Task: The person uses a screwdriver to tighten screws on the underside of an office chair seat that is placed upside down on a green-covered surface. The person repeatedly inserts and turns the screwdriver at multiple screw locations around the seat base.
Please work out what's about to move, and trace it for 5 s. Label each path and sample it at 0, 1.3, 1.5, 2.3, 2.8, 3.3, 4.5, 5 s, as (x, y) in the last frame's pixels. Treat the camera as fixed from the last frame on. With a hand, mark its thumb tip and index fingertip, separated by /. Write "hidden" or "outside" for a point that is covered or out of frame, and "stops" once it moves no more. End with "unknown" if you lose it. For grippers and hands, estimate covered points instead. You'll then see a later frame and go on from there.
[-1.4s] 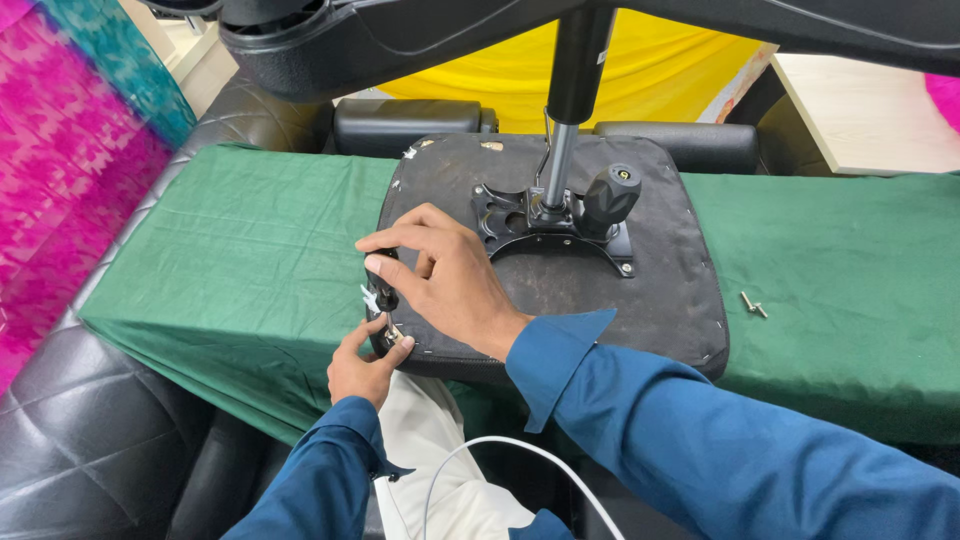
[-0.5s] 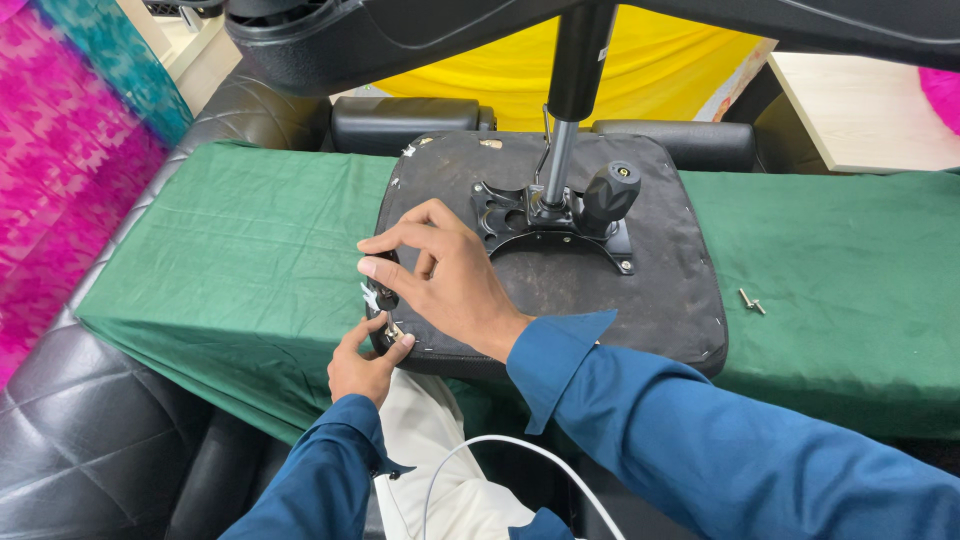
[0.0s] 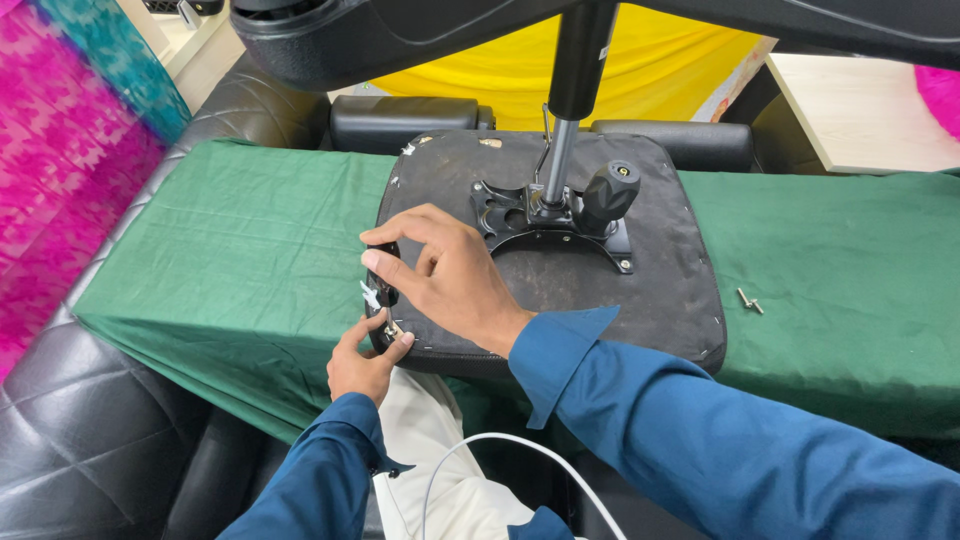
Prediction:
right hand: (373, 261)/(369, 241) (376, 266)/(364, 242) (394, 257)/(370, 233) (376, 270)/(368, 247) (374, 268)/(375, 244) (375, 265)/(368, 246) (380, 258)/(370, 240) (379, 252)/(371, 236)

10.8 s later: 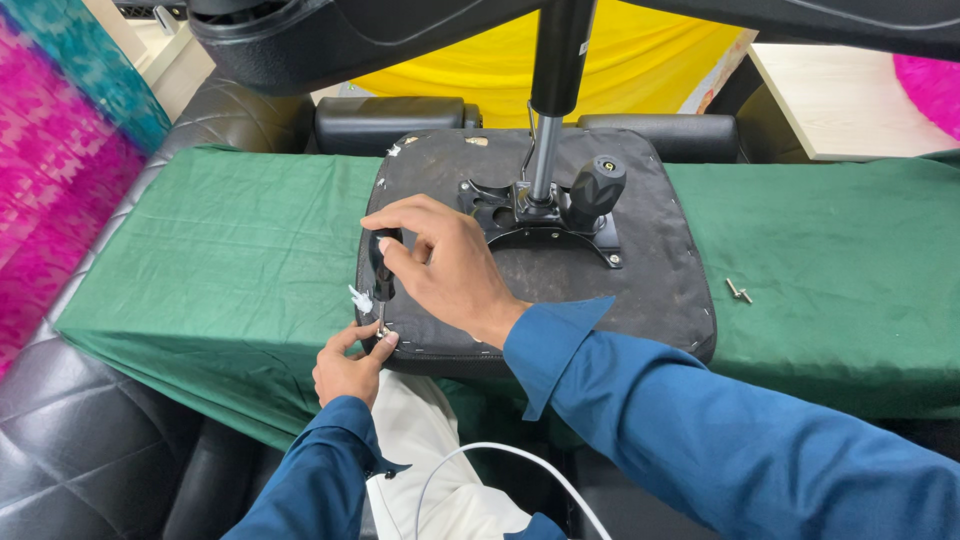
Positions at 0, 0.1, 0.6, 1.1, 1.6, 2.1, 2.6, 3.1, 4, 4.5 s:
black-handled screwdriver: (382, 279) (382, 282) (381, 281) (383, 281) (382, 281) (381, 286) (380, 286) (382, 289) (460, 237) (501, 286)
right hand: (382, 244)/(364, 225) (372, 252)/(362, 233) (376, 251)/(363, 230) (373, 250)/(367, 229) (375, 256)/(368, 231) (374, 260)/(363, 240) (372, 259)/(360, 232) (375, 267)/(368, 239) (494, 214)/(490, 191) (540, 287)/(552, 267)

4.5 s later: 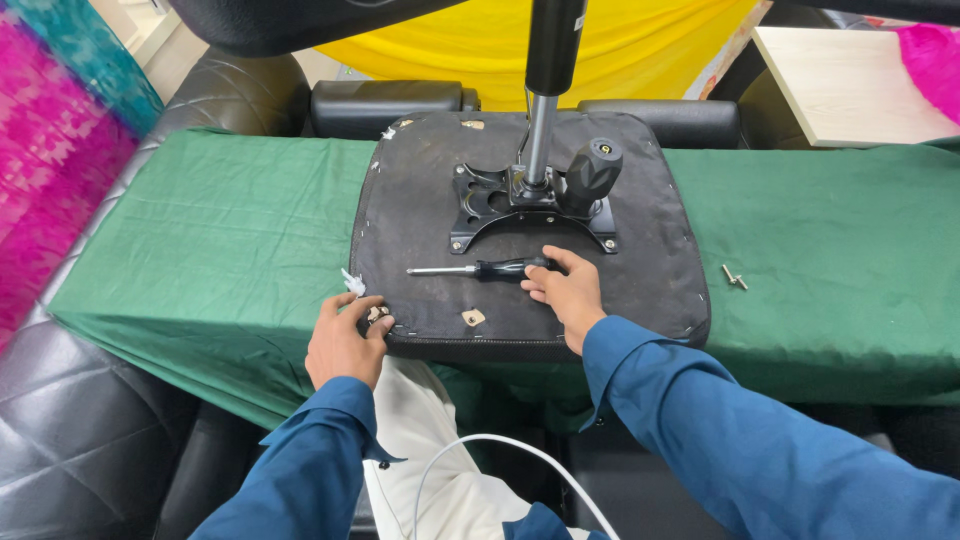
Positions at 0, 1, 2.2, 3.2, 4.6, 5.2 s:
black-handled screwdriver: (492, 270) (495, 274) (495, 274) (495, 274) (495, 274) (526, 273)
silver screw with wide round head: (375, 312) (379, 320) (558, 293) hidden (755, 266) (755, 266)
left hand: (387, 321)/(377, 304) (388, 324)/(374, 314) (548, 280)/(548, 289) (493, 330)/(466, 239) (493, 328)/(460, 238) (496, 314)/(457, 216)
right hand: (531, 271)/(545, 252) (543, 307)/(564, 269) (556, 297)/(562, 290) (749, 284)/(755, 276) (606, 250)/(611, 231) (556, 291)/(553, 265)

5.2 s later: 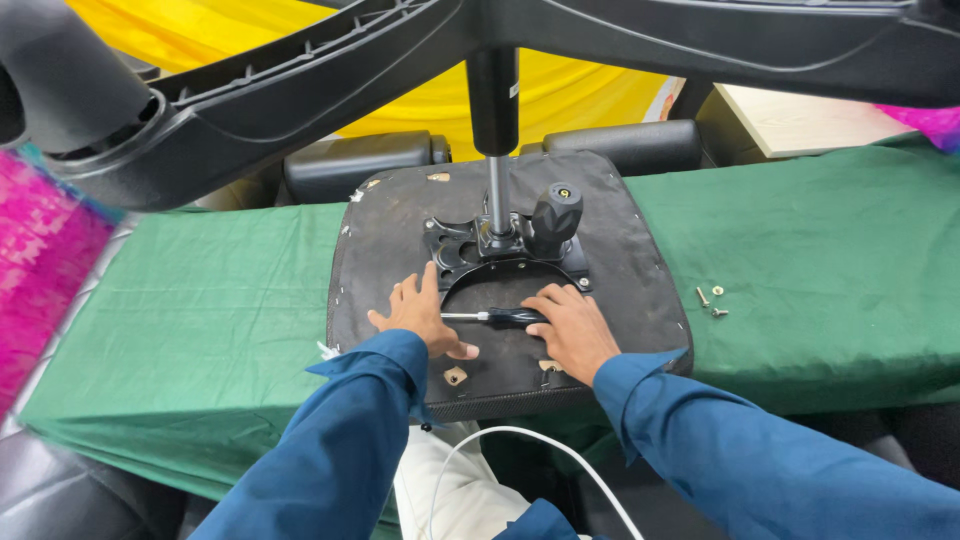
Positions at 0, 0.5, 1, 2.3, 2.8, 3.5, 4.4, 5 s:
black-handled screwdriver: (498, 316) (766, 255) (776, 279) (764, 285) stops
left hand: (474, 359)/(427, 266) (468, 372)/(424, 282) (468, 372)/(425, 283) (494, 235)/(453, 205) (545, 144)/(517, 141) (539, 134)/(513, 120) (529, 136)/(508, 126) (524, 124)/(505, 115)
right hand: (530, 330)/(524, 305) (757, 283)/(776, 282) (778, 304)/(799, 299) (635, 319)/(669, 287) (639, 316)/(689, 304) (642, 316)/(694, 309) (679, 310)/(702, 318) (660, 276)/(674, 286)

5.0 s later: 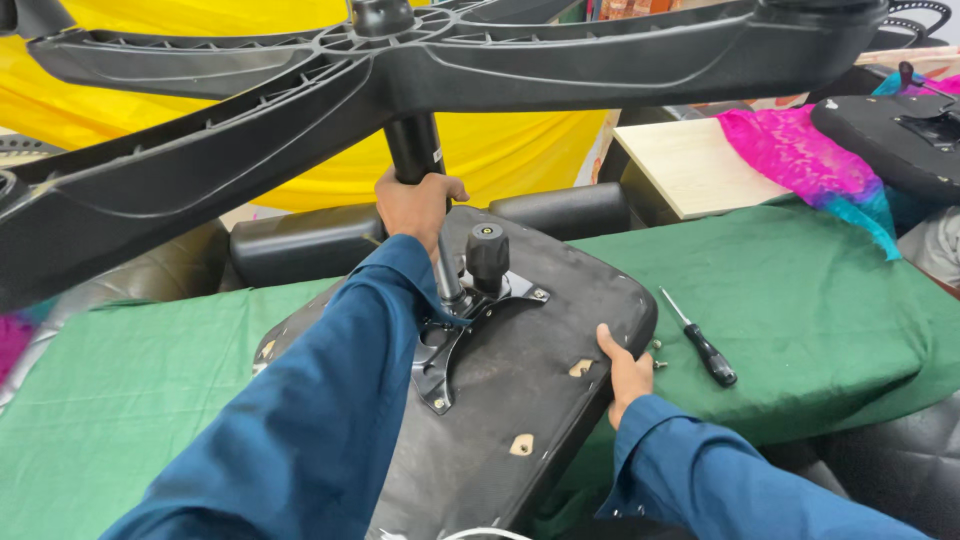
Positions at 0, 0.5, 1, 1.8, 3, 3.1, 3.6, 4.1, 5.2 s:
black-handled screwdriver: (698, 337) (698, 337) (698, 337) (698, 337) (698, 337) (698, 337) (698, 337) (695, 330) (550, 383)
black office chair with wheeled base: (449, 300) (450, 301) (444, 298) (440, 300) (428, 303) stops
left hand: (455, 194)/(436, 186) (459, 197)/(440, 186) (453, 192)/(432, 179) (451, 193)/(432, 181) (453, 221)/(414, 197) (449, 261)/(401, 225) (422, 378)/(407, 324) (421, 398)/(397, 354) (474, 427)/(414, 361)
right hand: (602, 330)/(617, 337) (585, 364)/(578, 355) (622, 364)/(627, 386) (600, 332)/(614, 327) (568, 340)/(590, 309) (564, 342)/(583, 311) (578, 344)/(590, 319) (707, 362)/(718, 334) (546, 331)/(548, 284)

